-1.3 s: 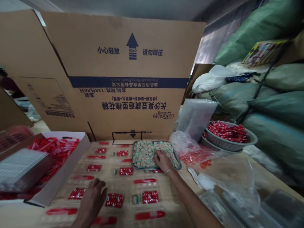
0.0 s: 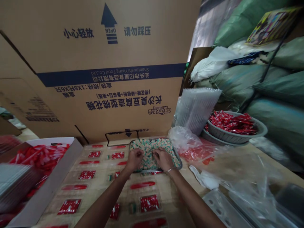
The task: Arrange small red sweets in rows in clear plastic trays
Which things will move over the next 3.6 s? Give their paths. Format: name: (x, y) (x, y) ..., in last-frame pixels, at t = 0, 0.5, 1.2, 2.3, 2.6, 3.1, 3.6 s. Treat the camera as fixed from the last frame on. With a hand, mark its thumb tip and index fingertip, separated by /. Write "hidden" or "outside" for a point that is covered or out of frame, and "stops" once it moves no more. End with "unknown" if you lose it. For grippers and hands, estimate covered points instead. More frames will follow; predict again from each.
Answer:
small green-and-white sachet bundle: (142, 154) (143, 156) (140, 160) (141, 160) (138, 161) (141, 160) (135, 169)
left hand: (143, 157)/(144, 154) (145, 159)/(144, 155) (141, 162)/(141, 159) (144, 162)/(141, 160) (141, 161)/(139, 159) (144, 163)/(142, 161) (138, 170)/(137, 168)
right hand: (155, 157)/(153, 156) (156, 156)/(154, 156) (147, 158)/(148, 159) (144, 159)/(142, 160) (147, 161)/(144, 162) (145, 157)/(143, 158) (137, 169)/(138, 171)

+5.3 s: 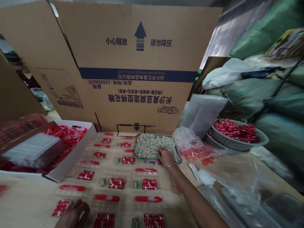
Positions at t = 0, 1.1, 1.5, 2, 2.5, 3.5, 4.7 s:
small green-and-white sachet bundle: hidden hidden hidden (151, 150) (157, 146) (134, 156) hidden
left hand: (89, 207)/(90, 213) (146, 151)/(150, 151) (147, 151)/(149, 151) (152, 152)/(151, 153) (155, 145)/(156, 145) (138, 158)/(137, 156) (104, 136)/(103, 135)
right hand: (160, 153)/(158, 152) (163, 149)/(161, 149) (159, 148)/(157, 147) (153, 152)/(154, 153) (161, 152)/(159, 149) (134, 157)/(135, 157) (155, 160)/(153, 161)

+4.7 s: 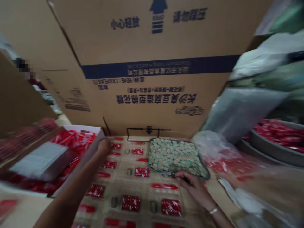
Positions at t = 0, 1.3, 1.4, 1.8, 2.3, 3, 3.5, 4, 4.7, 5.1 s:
small green-and-white sachet bundle: hidden hidden hidden hidden (178, 154) (180, 157) (176, 159) (127, 183) (99, 164) (99, 164)
left hand: (114, 143)/(112, 141) (160, 155)/(163, 155) (162, 154)/(166, 154) (169, 153)/(174, 150) (180, 156)/(177, 154) (183, 159)/(179, 156) (176, 157)/(172, 155) (127, 185)/(126, 183) (88, 197)/(92, 187) (104, 175)/(101, 165)
right hand: (178, 178)/(175, 178) (191, 162)/(190, 160) (194, 162)/(192, 161) (193, 162)/(190, 159) (181, 155)/(179, 154) (182, 155)/(181, 157) (179, 157)/(179, 161) (128, 188)/(127, 184) (94, 162)/(97, 158) (123, 158)/(120, 158)

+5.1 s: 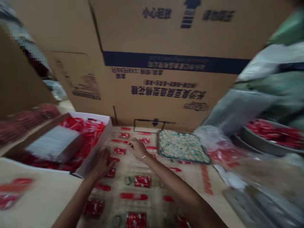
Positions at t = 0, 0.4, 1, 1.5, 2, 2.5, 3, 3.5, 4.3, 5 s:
small green-and-white sachet bundle: hidden hidden hidden (182, 143) (184, 140) (185, 143) (181, 149) (120, 192) (95, 177) (98, 171)
left hand: (115, 160)/(112, 151) (128, 154)/(125, 148) (179, 145)/(180, 147) (184, 143)/(180, 143) (187, 141)/(183, 140) (186, 140)/(182, 139) (186, 151)/(182, 149) (116, 198)/(115, 187) (97, 193)/(97, 180) (98, 184)/(107, 177)
right hand: (134, 145)/(131, 145) (183, 146)/(184, 149) (194, 147)/(190, 147) (184, 144)/(183, 144) (185, 140)/(183, 142) (188, 143)/(187, 144) (184, 152)/(182, 148) (122, 192)/(121, 190) (97, 171)/(95, 171) (176, 151)/(173, 154)

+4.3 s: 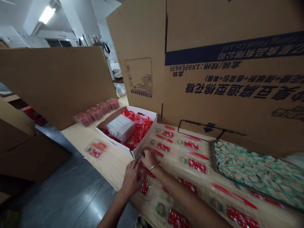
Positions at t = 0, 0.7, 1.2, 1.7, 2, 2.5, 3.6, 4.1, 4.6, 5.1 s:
small green-and-white sachet bundle: (141, 158) (140, 154) (139, 151) stops
small green-and-white sachet bundle: hidden hidden hidden (254, 167) (255, 165) (262, 166) (269, 181) (264, 182) (255, 180) (243, 175)
left hand: (143, 172)/(144, 162) (144, 165)/(151, 163) (212, 166)/(213, 166) (259, 169)/(250, 168) (266, 164)/(255, 164) (269, 168)/(261, 166) (282, 185)/(268, 180) (274, 185)/(264, 182) (260, 181)/(246, 174) (249, 178)/(237, 171)
right hand: (143, 155)/(141, 154) (244, 169)/(237, 170) (263, 179)/(257, 176) (261, 172)/(255, 170) (273, 171)/(270, 173) (265, 170)/(260, 172) (274, 181)/(268, 183) (265, 179)/(251, 182) unknown

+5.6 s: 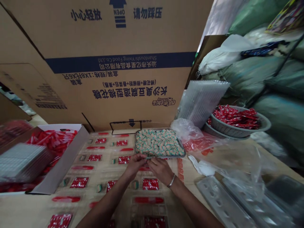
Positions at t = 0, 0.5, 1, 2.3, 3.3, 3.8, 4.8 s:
small green-and-white sachet bundle: (147, 158) (145, 155) (150, 152) (148, 150) outside outside outside
left hand: (148, 159)/(146, 158) (148, 156)/(144, 154) (151, 153)/(149, 152) (149, 150)/(146, 150) (41, 220)/outside outside (144, 159)/(146, 157)
right hand: (149, 164)/(148, 166) (159, 149)/(157, 149) (150, 151)/(149, 154) (148, 150)/(150, 151) (155, 174)/(155, 174) (154, 163)/(150, 159) (164, 164)/(160, 164)

